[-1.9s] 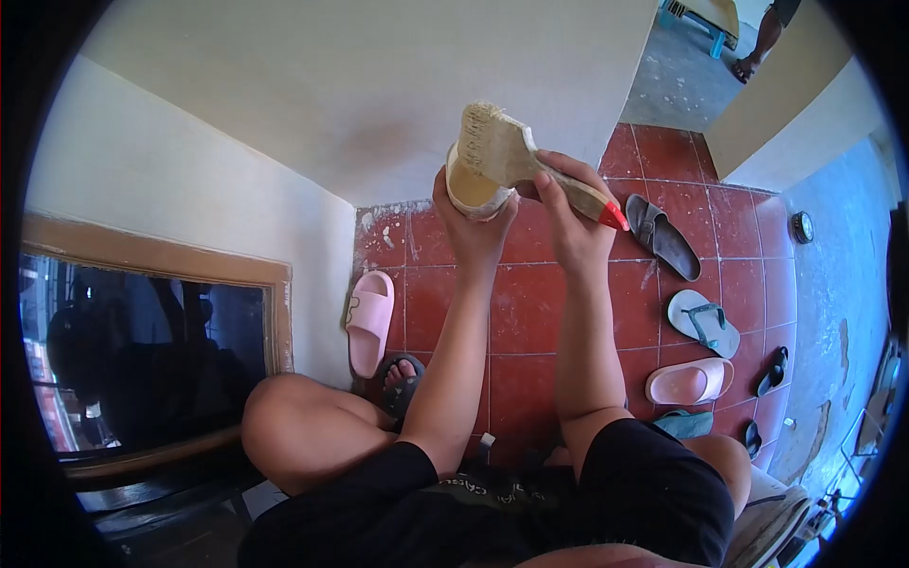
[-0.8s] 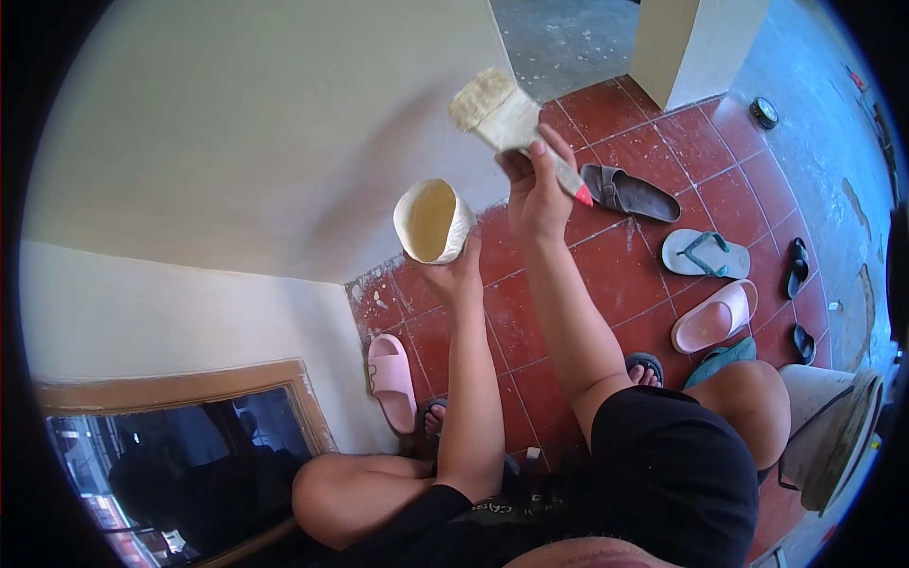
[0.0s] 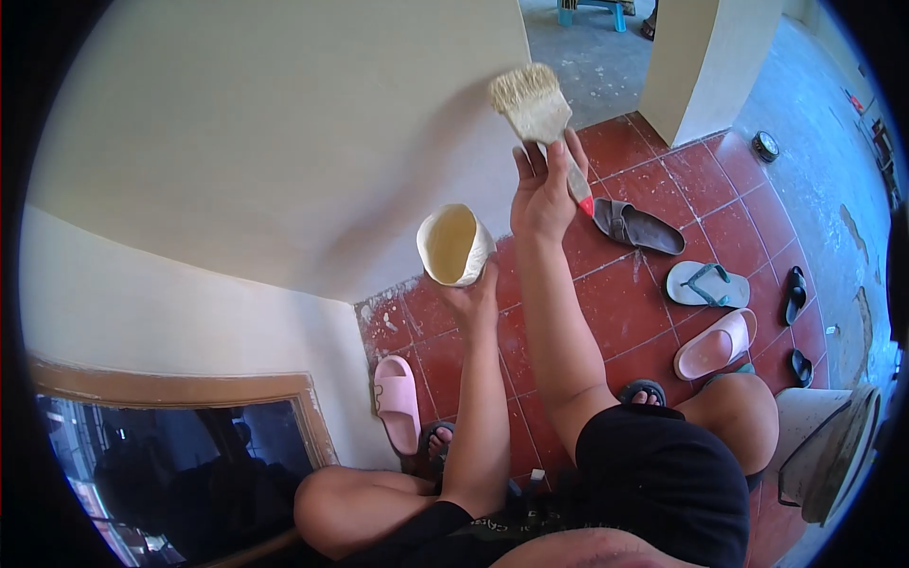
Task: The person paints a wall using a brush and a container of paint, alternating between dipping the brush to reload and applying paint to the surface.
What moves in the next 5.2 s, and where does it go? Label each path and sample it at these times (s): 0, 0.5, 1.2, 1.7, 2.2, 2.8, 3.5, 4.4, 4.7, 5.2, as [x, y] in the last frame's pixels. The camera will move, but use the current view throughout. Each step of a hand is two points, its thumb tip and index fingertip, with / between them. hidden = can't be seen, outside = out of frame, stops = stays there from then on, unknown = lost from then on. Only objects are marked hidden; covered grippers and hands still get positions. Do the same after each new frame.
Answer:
wide paintbrush with red-tipped handle: [547, 128] [551, 165] [552, 223] [564, 126] [548, 225] [541, 164] [548, 196] [554, 218] stops
right hand: [560, 146]/[566, 132] [560, 177]/[567, 166] [553, 224]/[560, 221] [572, 136]/[584, 130] [550, 222]/[555, 220] [548, 173]/[561, 167] [550, 195]/[559, 191] [554, 218]/[559, 214] stops

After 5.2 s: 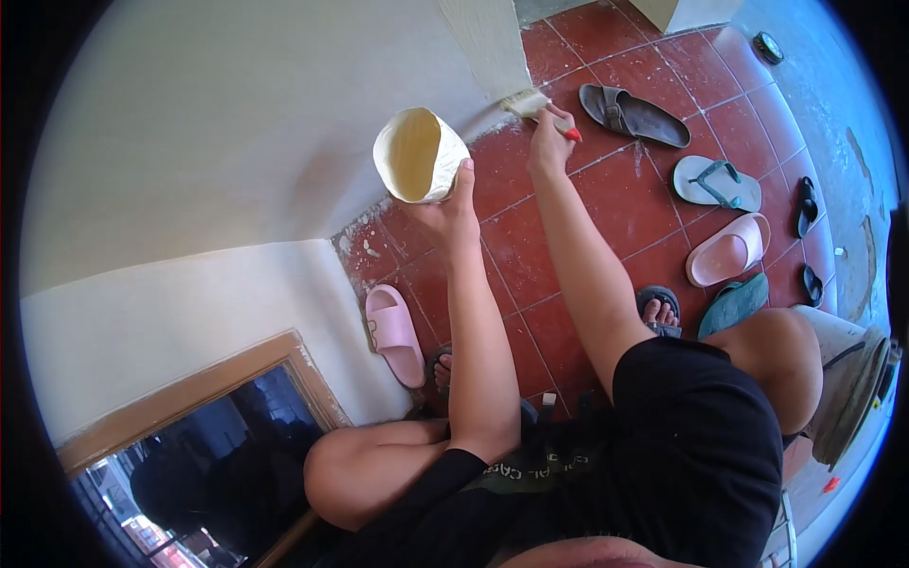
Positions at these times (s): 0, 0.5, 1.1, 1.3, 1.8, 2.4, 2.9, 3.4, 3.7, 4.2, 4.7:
wide paintbrush with red-tipped handle: [540, 112] [519, 59] [518, 72] [506, 51] outside outside [523, 95] [530, 131] [519, 100] [527, 136] [525, 126]
white cut plastic paint container: [420, 156] [420, 159] [391, 165] [357, 168] [351, 162] [367, 162] [394, 174] [411, 185] [400, 207] [406, 208] [411, 209]
left hand: [463, 161]/[412, 151] [471, 165]/[402, 153] [434, 168]/[363, 170] [399, 167]/[334, 182] [395, 159]/[324, 177] [412, 164]/[336, 171] [442, 176]/[372, 172] [458, 191]/[403, 176] [443, 207]/[388, 193] [449, 210]/[394, 197] [451, 214]/[398, 199]
right hand: [539, 109]/[545, 105] [521, 52]/[533, 47] [520, 78]/[528, 73] [509, 50]/[516, 44] outside outside [528, 100]/[533, 91] [527, 130]/[531, 124] [516, 96]/[525, 92] [527, 134]/[530, 131] [523, 122]/[528, 119]

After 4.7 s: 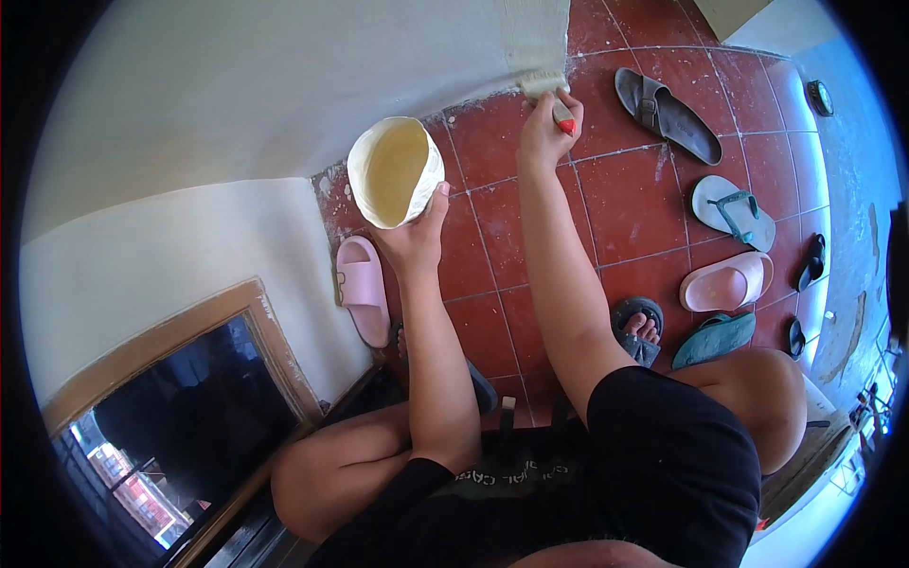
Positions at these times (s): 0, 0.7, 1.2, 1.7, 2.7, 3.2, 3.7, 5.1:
wide paintbrush with red-tipped handle: [550, 98] [569, 53] [547, 102] [535, 78] hidden [570, 15] outside outside
white cut plastic paint container: [396, 173] [406, 163] [415, 141] [421, 130] [315, 96] [364, 103] [428, 106] [413, 104]
left hand: [443, 186]/[383, 159] [455, 178]/[407, 150] [473, 168]/[409, 122] [472, 158]/[388, 113] [366, 111]/[279, 100] [421, 127]/[324, 93] [488, 132]/[397, 87] [464, 129]/[384, 96]
right hand: [549, 93]/[555, 90] [575, 58]/[586, 54] [543, 100]/[549, 97] [537, 68]/[545, 66] unknown

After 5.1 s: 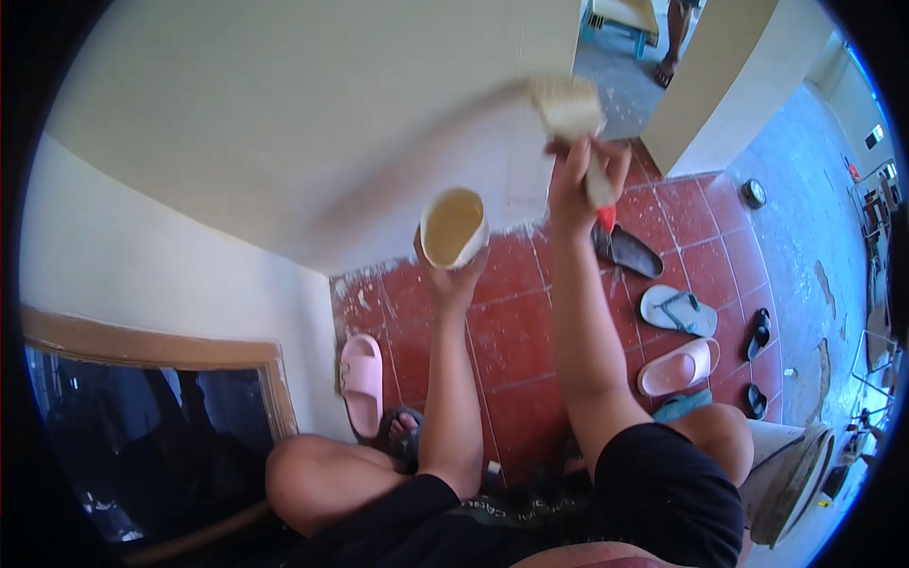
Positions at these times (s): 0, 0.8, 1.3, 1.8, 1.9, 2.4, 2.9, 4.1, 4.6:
wide paintbrush with red-tipped handle: [581, 139] [533, 240] [524, 236] [531, 237] [535, 246] [519, 225] [526, 223] [533, 216] [527, 193]
white cut plastic paint container: [454, 229] [443, 241] [442, 244] [445, 242] [447, 243] [444, 250] [449, 247] hidden [464, 245]
left hand: [485, 249]/[435, 219] [475, 260]/[430, 231] [473, 263]/[423, 232] [477, 264]/[426, 227] stops
right hand: [579, 142]/[590, 143] [531, 238]/[534, 241] [522, 232]/[525, 235] [533, 228]/[534, 233] [533, 240]/[534, 245] [515, 220]/[521, 221] [525, 220]/[528, 223] [538, 211]/[544, 213] [526, 182]/[531, 187]

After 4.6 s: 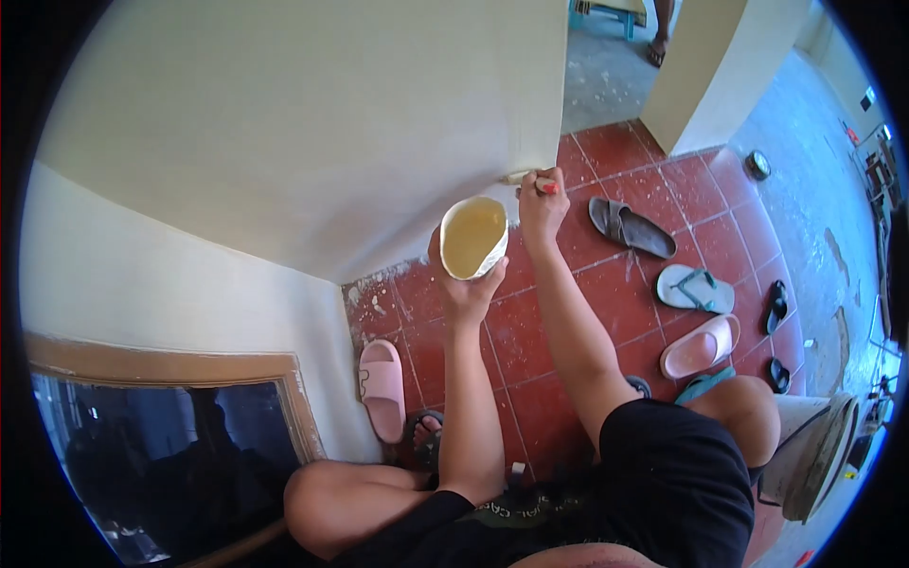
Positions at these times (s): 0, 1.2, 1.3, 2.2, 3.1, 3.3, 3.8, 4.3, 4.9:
wide paintbrush with red-tipped handle: [533, 182] [614, 20] [577, 23] outside outside [554, 127] [562, 22] [544, 194] [542, 227]
white cut plastic paint container: [474, 237] [421, 183] [407, 169] [360, 257] [388, 249] [379, 258] [392, 283] [409, 305] [375, 284]
left hand: [506, 257]/[449, 219] [464, 200]/[384, 175] [457, 191]/[362, 158] [416, 286]/[368, 245] [415, 288]/[396, 246] [407, 300]/[389, 251] [422, 320]/[390, 261] [443, 347]/[411, 275] [419, 320]/[349, 230]
right hand: [531, 170]/[536, 175] [607, 28]/[625, 23] [564, 28]/[581, 24] outside outside [551, 123]/[556, 127] [563, 18]/[569, 23] [545, 189]/[548, 189] [537, 230]/[544, 225]

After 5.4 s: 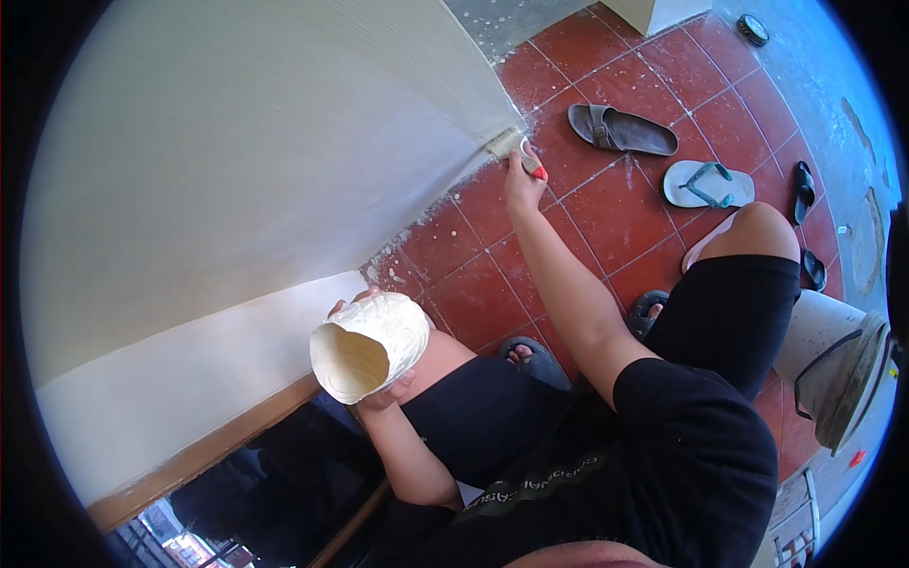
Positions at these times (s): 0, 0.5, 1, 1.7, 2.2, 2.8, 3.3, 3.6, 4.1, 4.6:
wide paintbrush with red-tipped handle: [517, 152] [524, 164] [515, 160] [513, 164] [481, 123] [507, 111] [522, 142] [493, 119] [446, 107] [377, 25]
white cut plastic paint container: [369, 348] [375, 364] [369, 374] [364, 375] [367, 364] [376, 360] [378, 354] [369, 327] [352, 284] [350, 271]
left hand: [413, 374]/[335, 303] [417, 415]/[341, 319] [408, 424]/[332, 334] [407, 424]/[334, 335] [414, 416]/[334, 323] [421, 410]/[349, 313] [423, 388]/[350, 304] [407, 362]/[350, 287] [386, 315]/[355, 266] [381, 299]/[353, 257]
right hand: [511, 152]/[523, 143] [525, 165]/[533, 154] [514, 158]/[522, 160] [509, 163]/[518, 163] [484, 132]/[501, 122] [509, 110]/[518, 109] [521, 145]/[529, 143] [489, 113]/[500, 113] [450, 111]/[468, 99] [367, 14]/[402, 11]

